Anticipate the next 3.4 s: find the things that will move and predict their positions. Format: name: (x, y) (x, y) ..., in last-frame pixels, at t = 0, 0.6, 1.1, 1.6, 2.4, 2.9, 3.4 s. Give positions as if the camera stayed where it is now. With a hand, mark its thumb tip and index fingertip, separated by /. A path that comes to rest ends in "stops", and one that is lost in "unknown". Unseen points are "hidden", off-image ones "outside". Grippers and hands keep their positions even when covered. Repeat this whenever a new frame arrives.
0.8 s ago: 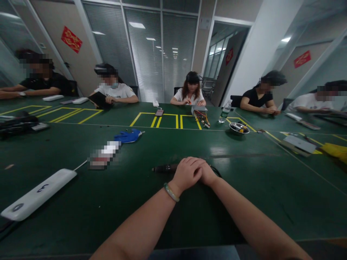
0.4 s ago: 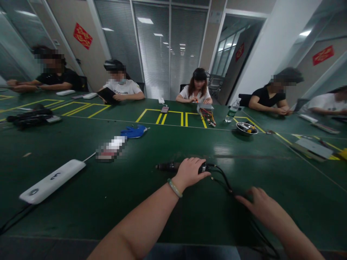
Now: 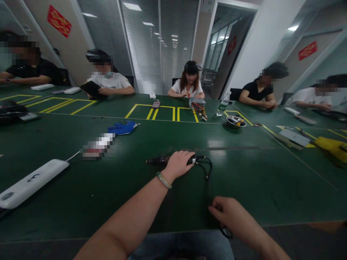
right hand: (213, 206)/(217, 214) (197, 169)/(200, 171) (199, 159)/(200, 160) (199, 161)/(197, 159) (199, 161)/(198, 160) (198, 159)/(197, 153) (195, 158)/(193, 155)

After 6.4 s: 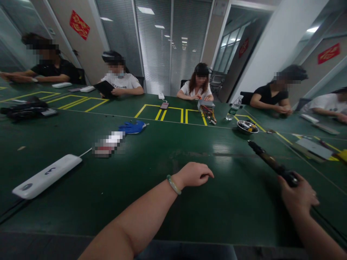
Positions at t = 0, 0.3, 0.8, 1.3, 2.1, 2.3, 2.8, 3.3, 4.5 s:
black corded electric screwdriver: hidden (202, 157) (178, 165) (175, 165) (171, 166) (170, 162) stops
left hand: (208, 177)/(214, 178) (212, 187)/(217, 187) (205, 165)/(208, 159) (206, 167)/(204, 161) (201, 177)/(204, 166) (198, 173)/(201, 163) (199, 170)/(203, 163) (199, 169)/(204, 166) (199, 169)/(204, 167)

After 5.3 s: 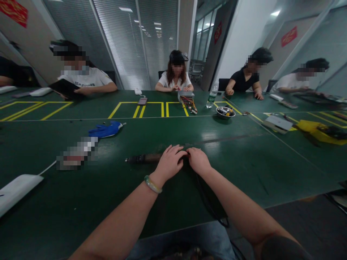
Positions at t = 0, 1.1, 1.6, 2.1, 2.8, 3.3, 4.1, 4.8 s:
black corded electric screwdriver: (154, 157) (250, 147) (248, 147) (245, 147) (241, 143) (177, 154) (157, 160) (162, 161)
left hand: (182, 160)/(187, 156) (187, 173)/(190, 176) (187, 172)/(191, 175) (188, 173)/(192, 175) (187, 172)/(191, 175) (191, 186)/(196, 190) (184, 157)/(186, 147) (189, 162)/(193, 155)
right hand: (189, 154)/(186, 153) (272, 167)/(277, 170) unknown

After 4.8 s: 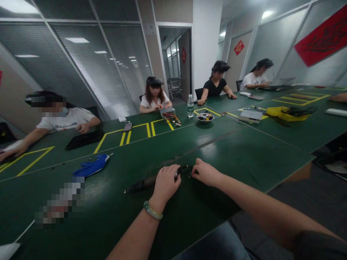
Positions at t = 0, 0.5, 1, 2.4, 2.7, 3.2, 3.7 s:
right hand: (194, 175)/(193, 175) (183, 166)/(183, 165) (189, 167)/(187, 166) (186, 169)/(186, 169) (187, 169)/(186, 169) (187, 168)/(186, 169) (186, 168)/(184, 165)

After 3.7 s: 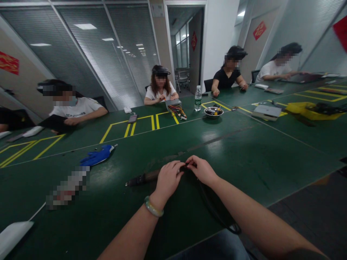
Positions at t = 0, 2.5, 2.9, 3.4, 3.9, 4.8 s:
black corded electric screwdriver: (152, 176) (250, 150) (246, 150) (242, 147) (222, 150) (155, 174)
left hand: (182, 173)/(185, 165) (188, 187)/(194, 185) (188, 188)/(193, 185) (189, 187)/(193, 184) (196, 203)/(204, 201) (179, 170)/(176, 157)
right hand: (189, 166)/(187, 163) (276, 167)/(278, 173) (261, 152)/(276, 152) (245, 156)/(256, 151) (225, 163)/(232, 155) (190, 169)/(189, 154)

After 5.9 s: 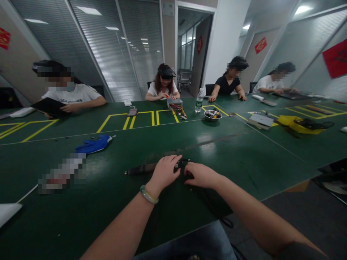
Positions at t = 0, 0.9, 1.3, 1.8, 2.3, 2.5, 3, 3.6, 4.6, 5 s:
right hand: (187, 185)/(186, 177) (187, 164)/(188, 166) (190, 161)/(191, 163) (186, 164)/(187, 165) stops

